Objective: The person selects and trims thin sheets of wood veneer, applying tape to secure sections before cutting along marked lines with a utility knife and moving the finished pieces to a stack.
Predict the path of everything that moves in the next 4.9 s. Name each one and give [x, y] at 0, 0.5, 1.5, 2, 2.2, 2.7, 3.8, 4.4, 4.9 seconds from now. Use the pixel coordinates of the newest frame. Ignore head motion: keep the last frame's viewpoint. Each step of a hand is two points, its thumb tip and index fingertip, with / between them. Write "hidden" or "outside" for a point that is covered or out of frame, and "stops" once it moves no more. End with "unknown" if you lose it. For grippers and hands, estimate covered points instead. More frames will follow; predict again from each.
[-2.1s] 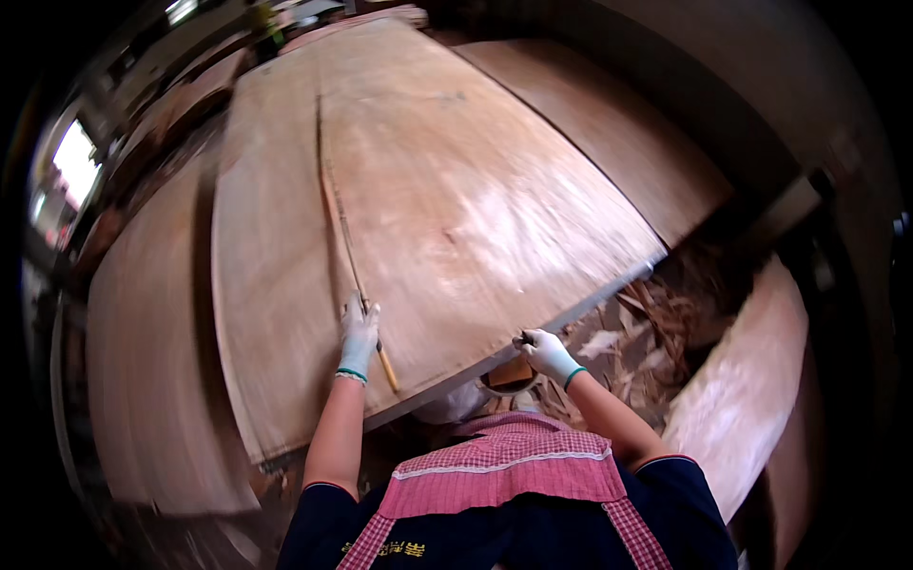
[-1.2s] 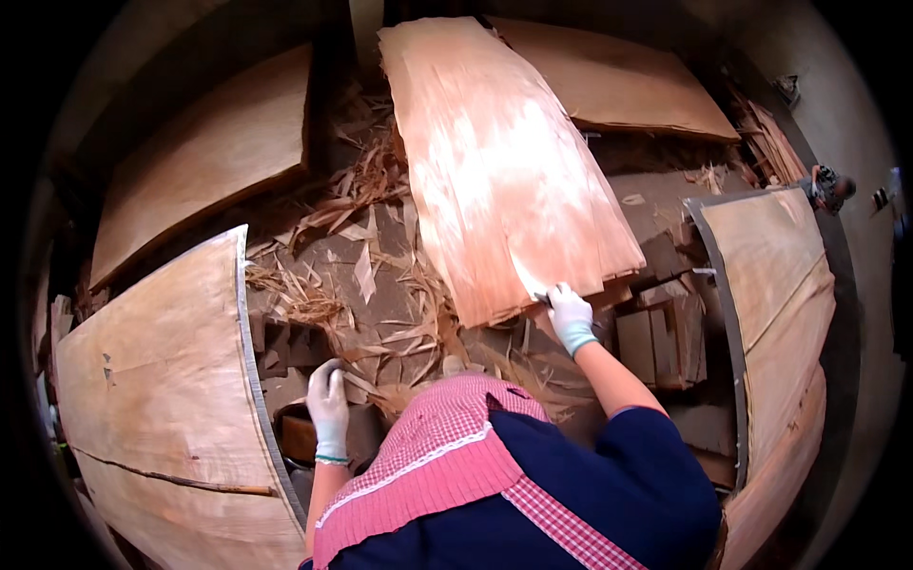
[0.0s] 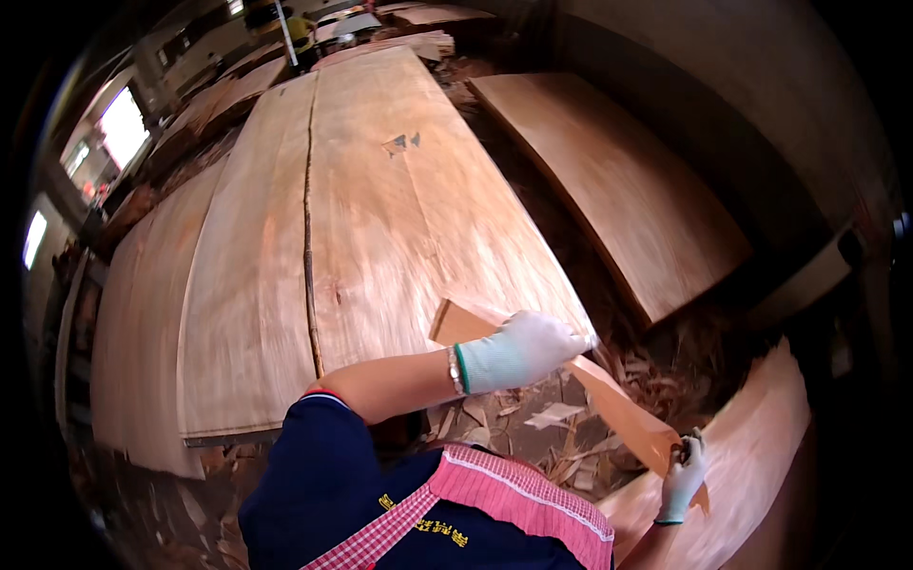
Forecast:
small dark utility knife: [682, 449] [724, 285] [531, 103] [409, 105] [385, 114] [407, 130] [434, 164] [433, 139] [410, 131]
pinkish veneer patch sheet: [606, 396] [621, 310] [526, 174] [423, 160] [406, 171] [398, 185] [405, 198] stops
left hand: [559, 358]/[560, 352] [588, 256]/[585, 251] [477, 184]/[474, 186] [444, 149]/[428, 147] [428, 154]/[411, 154] [415, 158]/[402, 165] [402, 183]/[389, 187] [410, 149]/[400, 154] [412, 150]/[401, 156]
right hand: [681, 452]/[682, 443] [723, 286]/[725, 279] [535, 102]/[531, 99] [409, 104]/[407, 104] [385, 113]/[382, 112] [409, 129]/[408, 133] [440, 158]/[433, 160] [431, 132]/[429, 133] [410, 129]/[405, 130]

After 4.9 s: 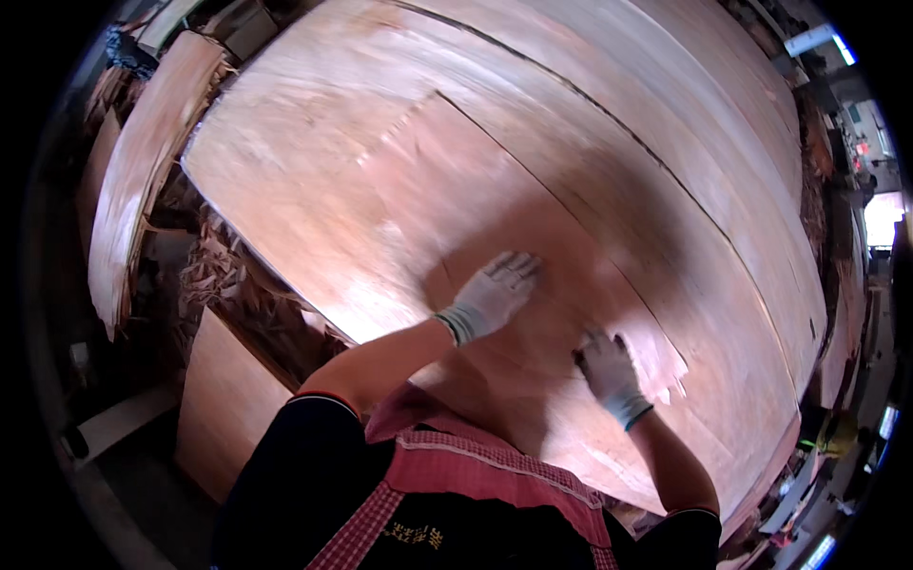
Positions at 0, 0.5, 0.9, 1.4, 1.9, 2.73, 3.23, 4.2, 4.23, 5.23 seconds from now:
small dark utility knife: [581, 358] [463, 146] [542, 202] [627, 341] [697, 373] [545, 341] [468, 390] [619, 476] [625, 466] [779, 349]
ragged pinkish veneer offcut: hidden hidden hidden hidden [617, 399] [286, 125] [339, 302] hidden hidden hidden
left hand: [523, 296]/[533, 274] [427, 153]/[422, 107] [434, 149]/[437, 116] [573, 293]/[582, 262] [597, 368]/[612, 344] [152, 232]/[173, 217] [242, 351]/[242, 357] unknown
right hand: [584, 362]/[590, 356] [476, 159]/[480, 154] [548, 206]/[550, 200] [626, 352]/[635, 350] [681, 370]/[697, 365] [536, 337]/[543, 329] [474, 399]/[480, 385] [639, 461]/[636, 448] [644, 452]/[641, 438] [797, 314]/[819, 313]

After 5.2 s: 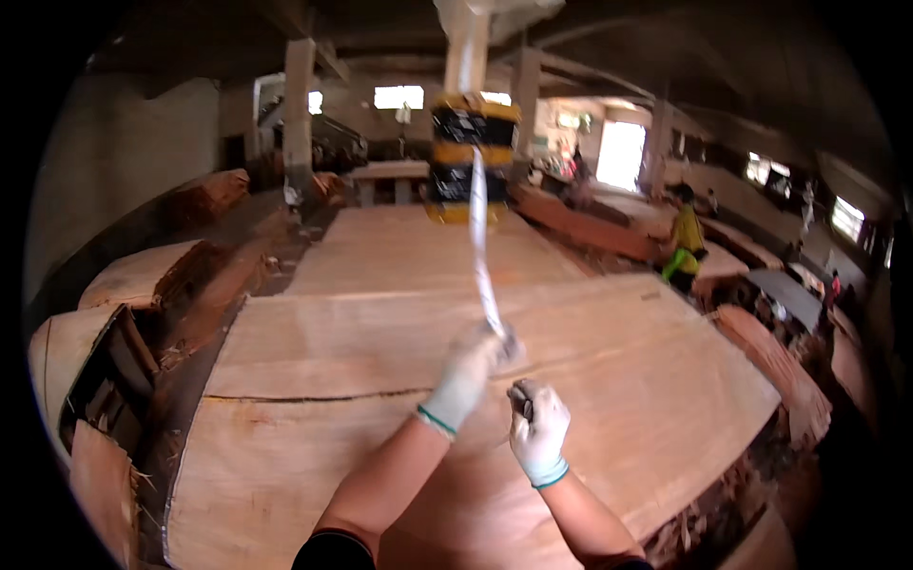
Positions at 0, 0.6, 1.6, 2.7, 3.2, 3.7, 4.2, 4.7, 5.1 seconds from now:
small dark utility knife: [524, 406] [424, 533] [417, 522] [602, 495] [601, 489] [507, 473] [512, 472] [612, 547] [620, 554]
large pale veneer sheet: [571, 442] [571, 442] [571, 442] [571, 442] [571, 442] [571, 442] [571, 442] [571, 442] [483, 472]
white tape strip: [488, 299] [371, 509] [393, 512] hidden hidden [494, 472] hidden hidden hidden
left hand: [504, 335]/[515, 334] [349, 494]/[355, 494] [349, 492]/[341, 476] [547, 523]/[547, 508] [577, 492]/[584, 482] [472, 474]/[456, 453] [481, 472]/[489, 457] [373, 498]/[369, 486] outside
right hand: [516, 394]/[520, 384] [411, 539]/[411, 532] [414, 526]/[417, 528] [593, 493]/[594, 496] [589, 489]/[589, 493] [503, 475]/[507, 473] [500, 471]/[504, 475] [604, 540]/[603, 547] [620, 548]/[617, 552]

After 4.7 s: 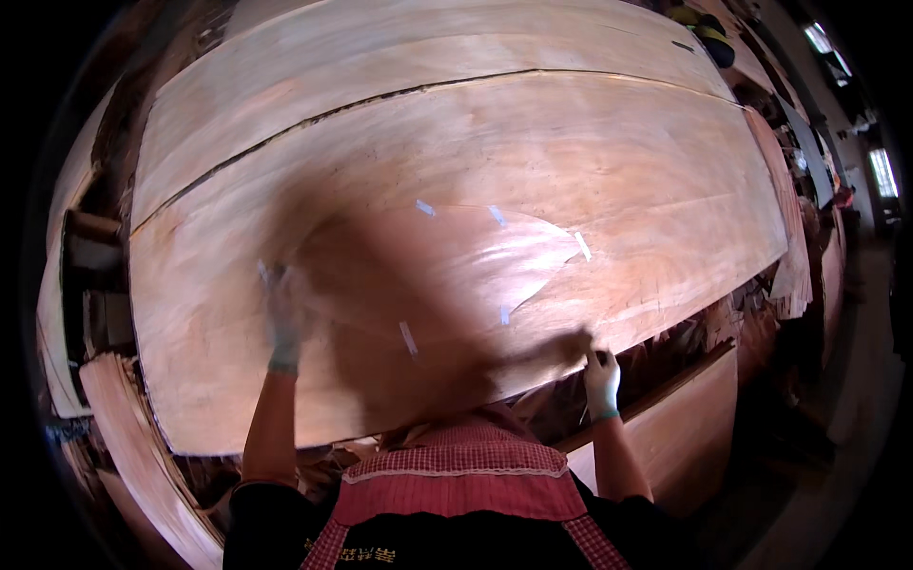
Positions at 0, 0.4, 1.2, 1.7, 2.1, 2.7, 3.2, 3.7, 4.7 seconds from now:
small dark utility knife: [596, 355] [601, 359] [520, 378] [514, 325] [536, 427] [411, 451] [283, 455] [191, 451] [123, 443]
pinkish veneer patch sheet: [435, 271] [435, 271] [409, 248] [420, 240] [430, 233] [407, 257] stops
large pale veneer sheet: [478, 192] [427, 216] [410, 239] [401, 260] [511, 247] [249, 272] stops
oval veneer cutout with holes: hidden hidden [384, 366] [416, 342] [506, 426] hidden hidden hidden hidden
long pinkish veneer sheet: hidden hidden hidden hidden hidden hidden [162, 500] [162, 500] [141, 485]
left hand: [299, 284]/[293, 265] [367, 440]/[334, 409] [238, 372]/[240, 352] [202, 400]/[191, 379] [286, 432]/[284, 416] [342, 455]/[335, 439] [288, 504]/[275, 493] [177, 495]/[177, 489] [166, 546]/[169, 543]
right hand: [590, 342]/[586, 351] [603, 350]/[598, 354] [517, 383]/[516, 386] [521, 331]/[520, 320] [536, 434]/[541, 429] [424, 438]/[417, 420] [285, 463]/[295, 463] [195, 461]/[201, 458] [124, 448]/[131, 448]

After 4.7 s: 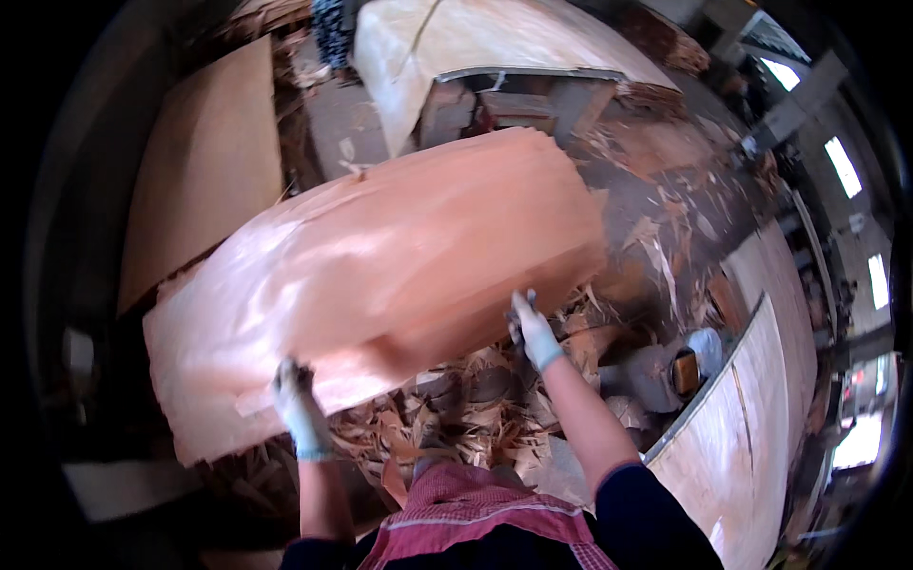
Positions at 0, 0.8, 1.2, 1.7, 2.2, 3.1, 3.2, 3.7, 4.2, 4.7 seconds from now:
small dark utility knife: [525, 302] [739, 522] outside outside hidden hidden hidden hidden hidden outside
long pinkish veneer sheet: [392, 278] [672, 411] outside outside outside outside outside outside outside outside
left hand: [284, 361]/[288, 358] [464, 347]/[461, 348] [727, 524]/[730, 517] outside outside stops
right hand: [515, 300]/[514, 318] [743, 515]/[745, 504] outside outside unknown

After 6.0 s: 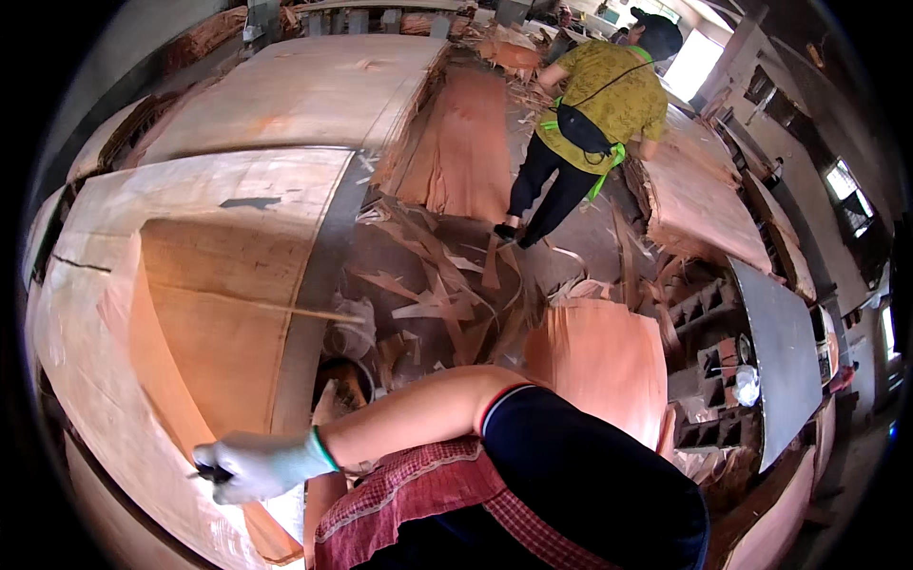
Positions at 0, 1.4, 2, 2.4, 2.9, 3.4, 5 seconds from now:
small dark utility knife: [211, 472] [350, 226] [390, 216] [333, 192] [334, 216] [331, 190] [374, 178]
long pinkish veneer sheet: [171, 392] [256, 300] [261, 260] [231, 238] [221, 247] [240, 240] [234, 242]
left hand: [343, 391]/[355, 387] [301, 421]/[310, 414] [273, 349]/[270, 345] [224, 304]/[222, 302] [234, 323]/[232, 321] [222, 306]/[218, 309] [216, 299]/[197, 295]
right hand: [228, 496]/[225, 477] [347, 248]/[350, 236] [380, 231]/[383, 227] [326, 202]/[331, 197] [333, 221]/[330, 212] [325, 197]/[331, 193] [371, 180]/[376, 177]

